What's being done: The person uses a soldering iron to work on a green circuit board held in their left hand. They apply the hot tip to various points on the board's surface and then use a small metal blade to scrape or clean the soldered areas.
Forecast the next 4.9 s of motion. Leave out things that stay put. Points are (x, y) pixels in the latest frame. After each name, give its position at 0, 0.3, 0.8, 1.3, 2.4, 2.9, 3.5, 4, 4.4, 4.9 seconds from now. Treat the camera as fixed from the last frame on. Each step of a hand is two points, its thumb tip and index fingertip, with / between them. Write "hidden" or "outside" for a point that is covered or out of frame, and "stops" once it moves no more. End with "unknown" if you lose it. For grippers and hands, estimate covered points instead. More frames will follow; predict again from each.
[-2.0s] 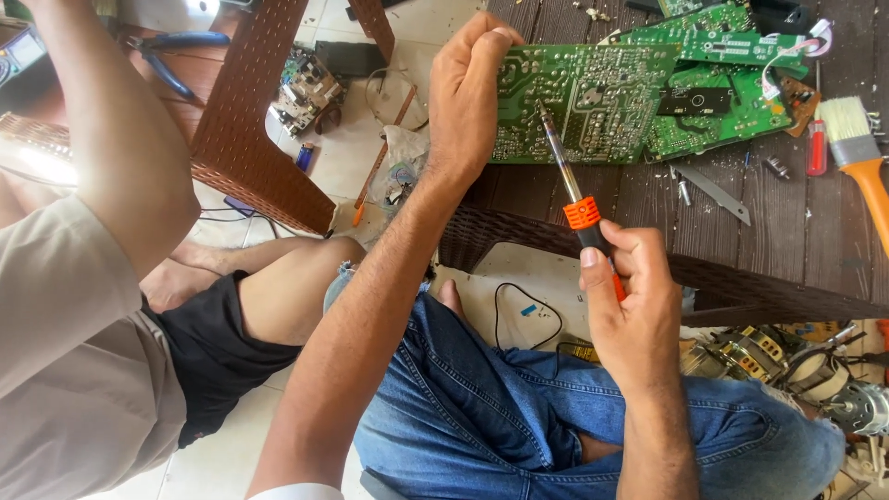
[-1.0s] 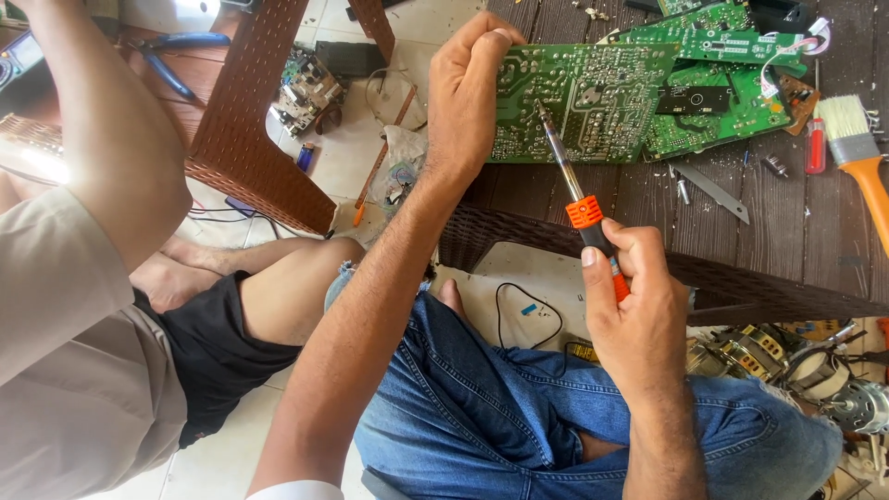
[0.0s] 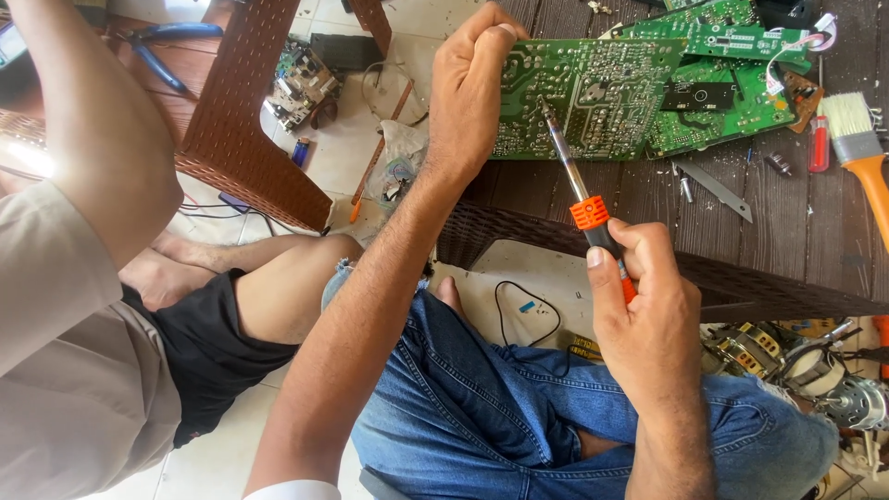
green rectangular circuit board: (576, 100) (576, 100) (577, 99) (575, 98) (570, 96) (568, 97) (565, 94) stops
orange-handled soldering iron: (589, 214) (589, 213) (590, 210) (585, 212) (580, 212) (573, 215) (567, 213) stops
left hand: (500, 30)/(519, 60) (500, 31)/(515, 62) (501, 29)/(516, 60) (500, 30)/(510, 62) (496, 28)/(508, 63) (494, 30)/(508, 62) (491, 30)/(497, 64) stops
right hand: (598, 255)/(606, 237) (599, 254)/(607, 237) (598, 252)/(608, 233) (592, 253)/(603, 233) (584, 253)/(595, 237) (579, 254)/(588, 239) (575, 251)/(583, 240) (576, 248)/(582, 241) (581, 251)/(582, 237) (581, 244)/(581, 234)

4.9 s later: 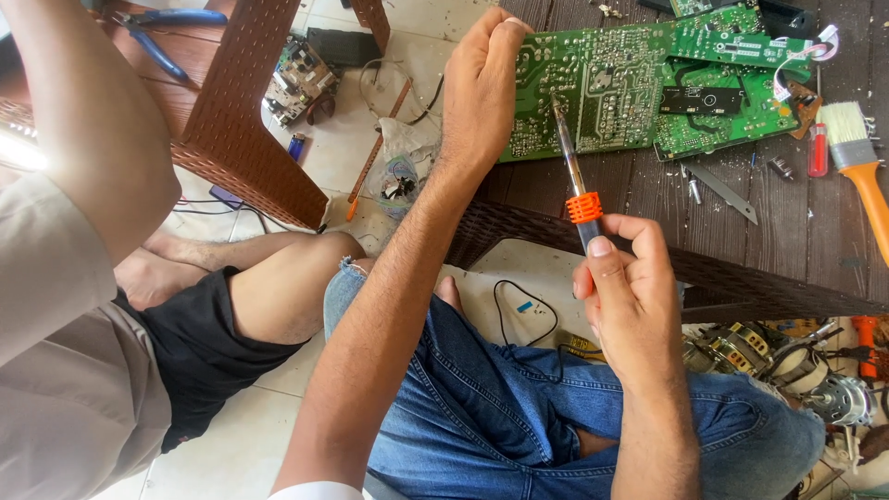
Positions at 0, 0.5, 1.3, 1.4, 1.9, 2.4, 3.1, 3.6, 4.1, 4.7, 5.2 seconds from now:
orange-handled soldering iron: (583, 207) (581, 205) (591, 207) (591, 206) (588, 209) (594, 206) (595, 205) (607, 195) (620, 195) (617, 198) (630, 185)
right hand: (598, 241)/(595, 232) (592, 242)/(593, 227) (604, 240)/(597, 234) (605, 240)/(598, 234) (605, 243)/(597, 235) (612, 239)/(604, 232) (612, 238)/(607, 229) (626, 223)/(618, 223) (637, 219)/(633, 236) (643, 216)/(631, 235) (646, 205)/(658, 237)

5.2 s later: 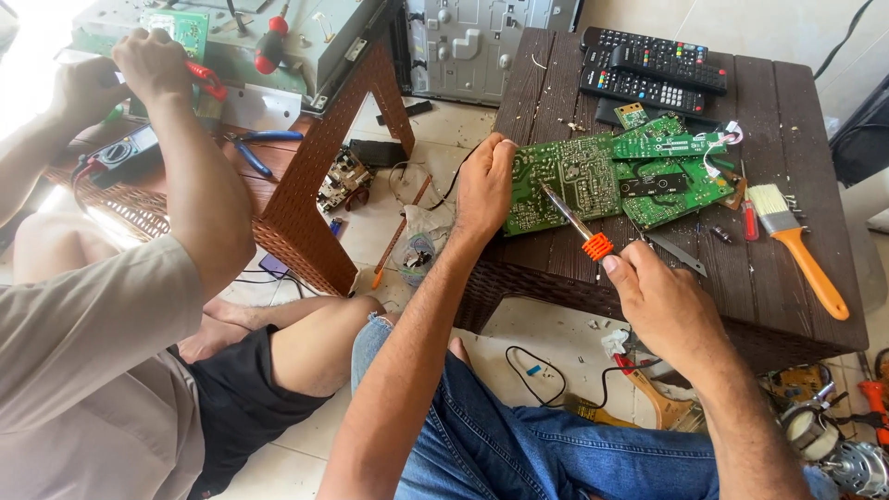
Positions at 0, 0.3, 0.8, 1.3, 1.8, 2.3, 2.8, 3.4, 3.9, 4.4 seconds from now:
orange-handled soldering iron: (597, 247) (599, 247) (598, 245) (600, 247) (598, 245) (600, 248) (597, 246) (592, 257) (609, 259) (604, 274)
left hand: (505, 144)/(507, 167) (505, 143)/(505, 167) (503, 142)/(506, 167) (504, 143)/(506, 167) (504, 142)/(504, 168) (505, 143)/(505, 167) (506, 141)/(508, 166) (504, 145)/(510, 170) (502, 154)/(508, 164) (517, 197)/(511, 166)
right hand: (610, 262)/(625, 287) (612, 265)/(629, 293) (612, 261)/(633, 289) (613, 262)/(632, 293) (613, 263)/(630, 293) (613, 263)/(634, 294) (610, 264)/(625, 294) (606, 268)/(607, 298) (623, 282)/(617, 306) (619, 317)/(627, 292)

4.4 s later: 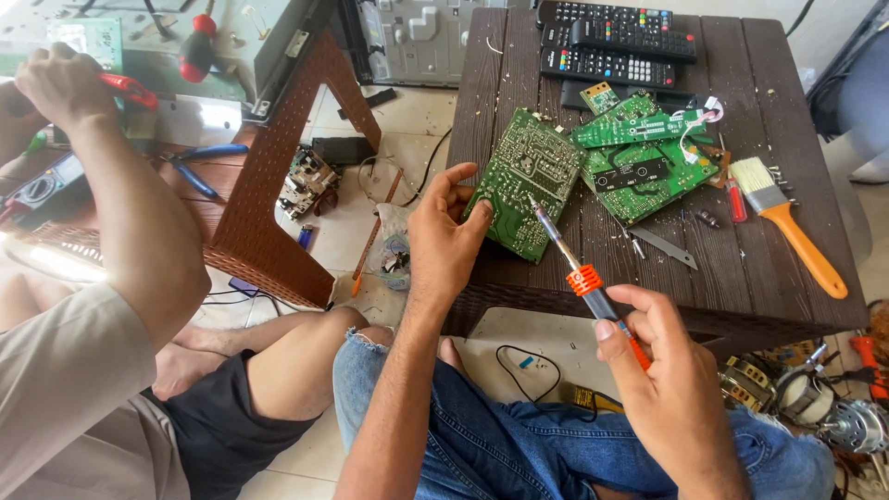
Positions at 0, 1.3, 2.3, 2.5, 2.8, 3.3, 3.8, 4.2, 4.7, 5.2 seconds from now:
green rectangular circuit board: (524, 183) (504, 193) stops
orange-handled soldering iron: (583, 281) (556, 296) (551, 291) (552, 291) (549, 290) (549, 292) (580, 301) (649, 314) (573, 324) (548, 347)
left hand: (483, 202)/(473, 167) (471, 195)/(475, 186) (466, 199)/(471, 191) (463, 199)/(470, 196) (460, 200)/(470, 198) (457, 200)/(469, 196) (459, 182)/(471, 184) (474, 193)/(444, 180) (591, 350)/(606, 349) (574, 377)/(553, 388)
right hand: (603, 328)/(609, 297) (579, 344)/(581, 313) (568, 333)/(577, 311) (570, 331)/(577, 312) (568, 328)/(579, 317) (567, 328)/(577, 320) (603, 340)/(595, 323) (655, 381)/(666, 347) (585, 413)/(594, 375) (670, 266)/(680, 246)

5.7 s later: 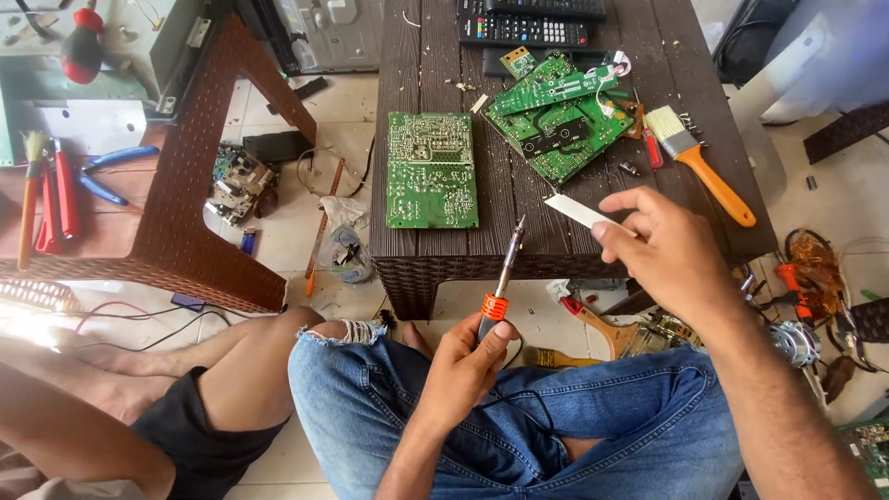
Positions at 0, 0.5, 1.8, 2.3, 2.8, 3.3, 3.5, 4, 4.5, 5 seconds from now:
orange-handled soldering iron: (495, 307) (491, 309) (488, 310) (488, 308) (489, 306) (488, 308) (483, 310) (484, 327) stops
small metal blade: (586, 217) (553, 221) (547, 219) (543, 215) (546, 212) (558, 209) (560, 221) (548, 239) (551, 226) (543, 234)
left hand: (507, 325)/(506, 344) (506, 325)/(488, 352) (495, 324)/(493, 339) (483, 316)/(495, 345) (479, 316)/(497, 343) (477, 316)/(501, 344) (468, 323)/(496, 340) (467, 334)/(495, 369) stops
right hand: (600, 231)/(600, 211) (578, 228)/(576, 224) (554, 237)/(555, 234) (552, 233)/(553, 232) (554, 237)/(555, 237) (572, 227)/(572, 222) (584, 246)/(585, 232) (574, 263)/(575, 247) (574, 250)/(573, 241) (571, 251)/(570, 245)

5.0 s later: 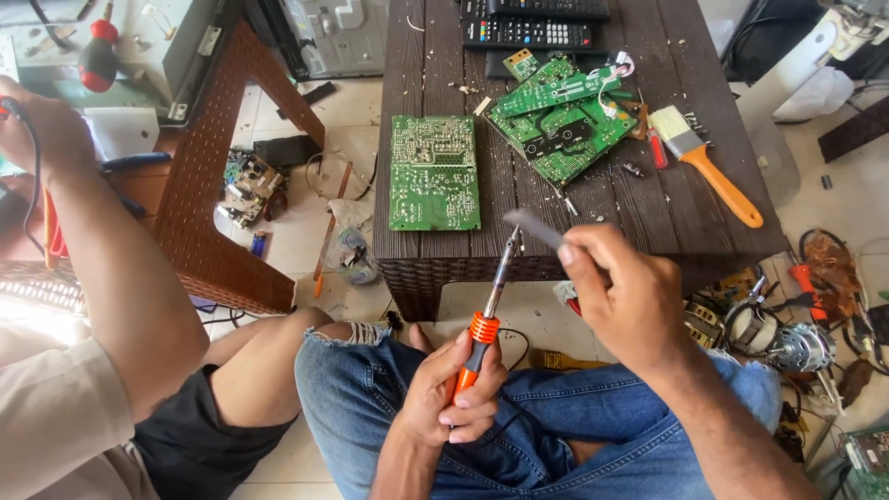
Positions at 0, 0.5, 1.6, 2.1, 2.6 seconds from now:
orange-handled soldering iron: (483, 328) (460, 317) (535, 296) (761, 276) (588, 239)
small metal blade: (542, 233) (593, 198) stops
left hand: (466, 332)/(488, 368) (448, 328)/(478, 354) (513, 331)/(566, 339) (352, 205)/(386, 208) (378, 135)/(379, 119)
right hand: (569, 250)/(568, 244) (615, 206)/(614, 204) (528, 409)/(537, 386) (724, 453)/(738, 401) (623, 340)/(628, 292)

